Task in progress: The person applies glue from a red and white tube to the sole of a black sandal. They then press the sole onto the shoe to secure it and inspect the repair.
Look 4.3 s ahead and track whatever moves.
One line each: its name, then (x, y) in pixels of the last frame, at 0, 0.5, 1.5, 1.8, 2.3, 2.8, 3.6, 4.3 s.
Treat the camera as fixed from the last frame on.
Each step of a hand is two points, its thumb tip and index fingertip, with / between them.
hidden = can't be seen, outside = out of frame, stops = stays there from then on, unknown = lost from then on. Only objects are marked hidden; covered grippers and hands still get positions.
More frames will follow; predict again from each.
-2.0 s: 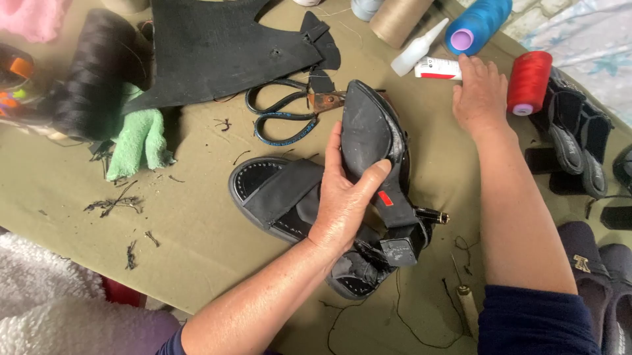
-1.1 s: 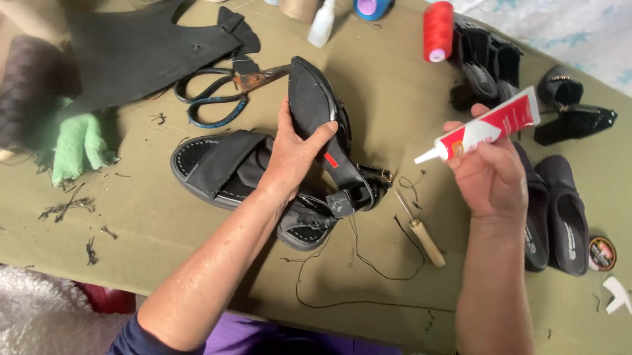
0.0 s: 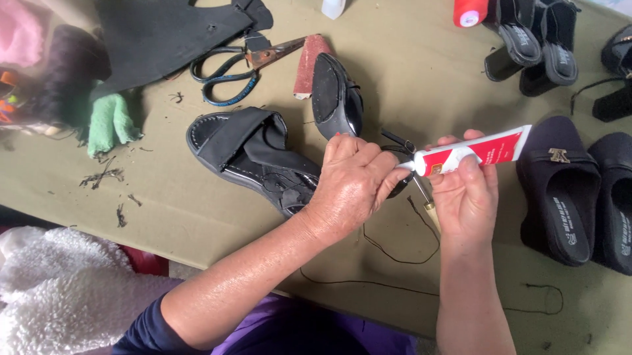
red and white glue tube: (471, 152) (477, 152) (484, 146) (484, 146) (533, 147) (538, 147) (499, 141) (489, 140)
small white tube cap: (406, 166) (407, 166) (308, 119) (308, 113) (370, 112) (411, 111) stops
black high-heeled sandal: (344, 116) (344, 116) (344, 116) (344, 116) (344, 116) (344, 116) (325, 123) (325, 117)
left hand: (408, 172)/(388, 173) (407, 172)/(392, 173) (301, 112)/(309, 130) (301, 106)/(287, 130) (401, 99)/(400, 101) (343, 54)/(337, 31) (330, 94)/(331, 60) (323, 91)/(318, 44)
right hand: (471, 163)/(470, 139) (480, 161)/(478, 136) (497, 148)/(493, 131) (493, 147)/(498, 132) (546, 152)/(541, 132) (551, 151)/(545, 137) (507, 144)/(501, 130) (501, 142)/(491, 129)

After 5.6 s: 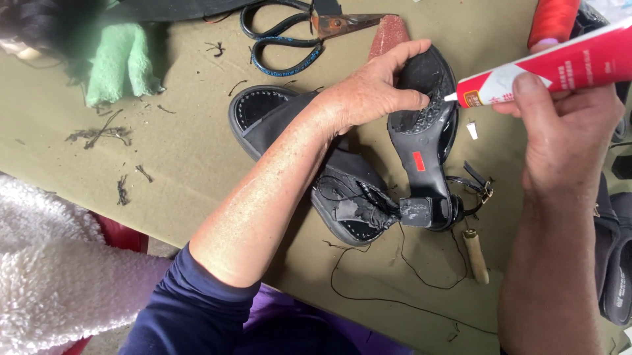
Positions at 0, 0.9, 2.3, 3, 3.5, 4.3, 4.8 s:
red and white glue tube: (548, 69) (509, 66) (547, 77) (530, 77) (491, 72) (570, 145) (556, 178)
black high-heeled sandal: (423, 138) (421, 139) (420, 140) (420, 140) (416, 140) (434, 145) (480, 152)
left hand: (424, 104)/(431, 44) (422, 101)/(428, 40) (425, 101)/(425, 40) (426, 101)/(425, 40) (426, 101)/(425, 40) (445, 111)/(428, 51) (453, 113)/(464, 61)
right hand: (519, 77)/(535, 56) (472, 85)/(483, 65) (556, 73)/(555, 63) (525, 74)/(535, 57) (461, 94)/(481, 83) (585, 148)/(566, 138) (586, 187)/(553, 175)

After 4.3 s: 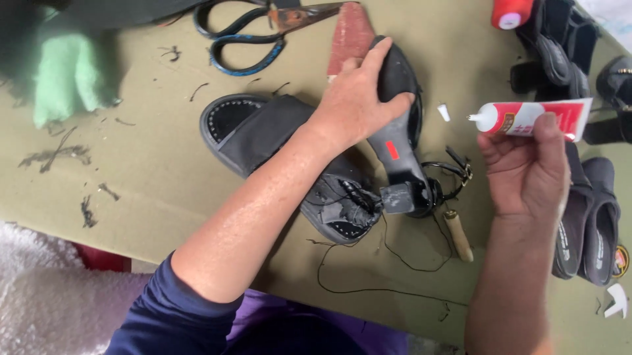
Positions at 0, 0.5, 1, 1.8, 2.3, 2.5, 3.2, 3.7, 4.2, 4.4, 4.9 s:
red and white glue tube: (533, 118) (525, 152) (510, 168) (417, 79) (446, 130) (457, 150) (470, 156) (460, 146) (456, 140) (455, 139) (451, 138)
small white tube cap: (443, 112) (443, 112) (444, 112) (445, 112) (520, 94) (608, 111) (553, 158) (543, 158) (544, 155) (534, 153) (527, 154)
black high-heeled sandal: (398, 133) (447, 131) stops
left hand: (409, 96)/(388, 38) (419, 98)/(422, 45) (503, 178)/(531, 143) (431, 44)/(438, 33) (483, 128)/(485, 112) (493, 143)/(499, 139) (487, 177)/(504, 147) (483, 175)/(501, 138) (474, 169)/(495, 135) (476, 169)/(494, 135) (470, 164)/(490, 136)
right hand: (547, 120)/(530, 112) (553, 158)/(522, 149) (545, 161)/(513, 149) (451, 120)/(455, 113) (513, 99)/(528, 94) (616, 116)/(631, 101) (573, 155)/(561, 149) (561, 158)/(551, 149) (562, 157)/(553, 148) (550, 153)/(544, 146) (542, 154)/(536, 148)

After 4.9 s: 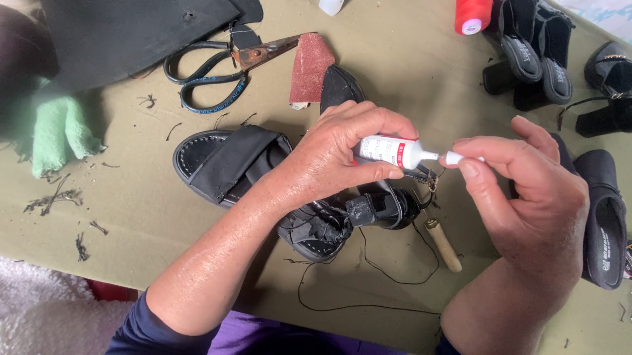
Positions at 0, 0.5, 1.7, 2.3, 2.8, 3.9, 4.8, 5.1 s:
small white tube cap: (462, 158) (464, 155) (473, 137) (474, 147) (465, 158) (474, 139) (443, 131) (438, 128)
left hand: (401, 173)/(411, 145) (399, 171)/(408, 143) (400, 159)/(411, 143) (400, 170)/(411, 146) (399, 170)/(420, 161) (399, 168)/(414, 152) (402, 175)/(419, 148) (401, 171)/(417, 145)
right hand: (467, 157)/(461, 151) (473, 154)/(465, 149) (482, 130)/(473, 129) (479, 142)/(472, 139) (468, 157)/(460, 155) (477, 139)/(475, 132) (442, 135)/(437, 127) (438, 130)/(433, 121)

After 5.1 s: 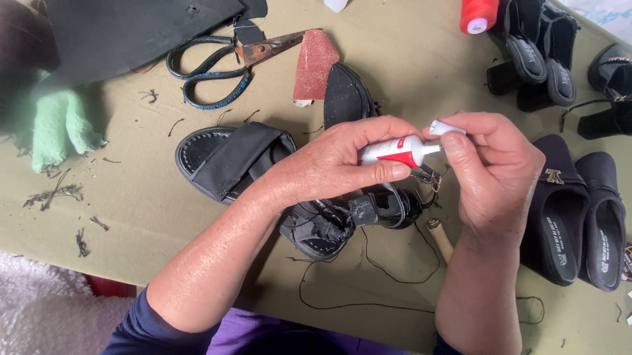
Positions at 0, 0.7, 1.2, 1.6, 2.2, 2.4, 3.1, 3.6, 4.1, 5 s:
red and white glue tube: (381, 154) (380, 141) (380, 143) (380, 145) (387, 145) (388, 148) (387, 149) (387, 148) (386, 147) (385, 142)
small white tube cap: (445, 129) (469, 145) (464, 142) (460, 142) (480, 130) (477, 133) (475, 133) (472, 132) (469, 133) (462, 127)
left hand: (408, 172)/(424, 146) (410, 167)/(418, 132) (410, 168)/(418, 133) (409, 170)/(419, 134) (411, 162)/(422, 136) (412, 165)/(424, 139) (414, 168)/(426, 143) (414, 169)/(425, 144) (415, 167)/(422, 141) (414, 162)/(412, 124)
right hand: (445, 131)/(440, 122) (466, 146)/(466, 143) (465, 144)/(464, 142) (459, 144)/(459, 142) (473, 135)/(469, 123) (473, 134)/(466, 126) (471, 130)/(464, 131) (471, 127)/(463, 128) (467, 128)/(460, 129) (462, 123)/(450, 126)

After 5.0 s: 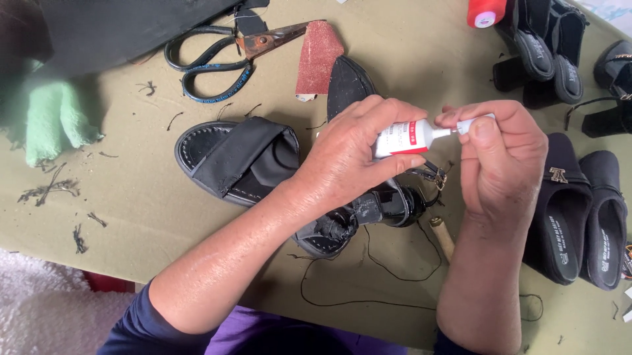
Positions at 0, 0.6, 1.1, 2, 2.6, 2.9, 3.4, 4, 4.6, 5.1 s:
red and white glue tube: (392, 139) (386, 131) (379, 123) (381, 124) (383, 126) stops
small white tube cap: (472, 124) (449, 120) (476, 135) (458, 133) (452, 129) (455, 129) (460, 126) (458, 133) stops
left hand: (422, 160)/(420, 121) (414, 146)/(415, 106) (396, 110)/(422, 113) (395, 110)/(425, 116) (410, 130)/(420, 104) (416, 139)/(420, 104) (418, 142)/(421, 106) stops
right hand: (473, 120)/(460, 124) (455, 121)/(452, 113) (475, 139)/(478, 130) (467, 136)/(459, 126) (462, 128)/(458, 125) (466, 127)/(460, 124) (471, 126)/(467, 123) (470, 130)/(463, 128) stops

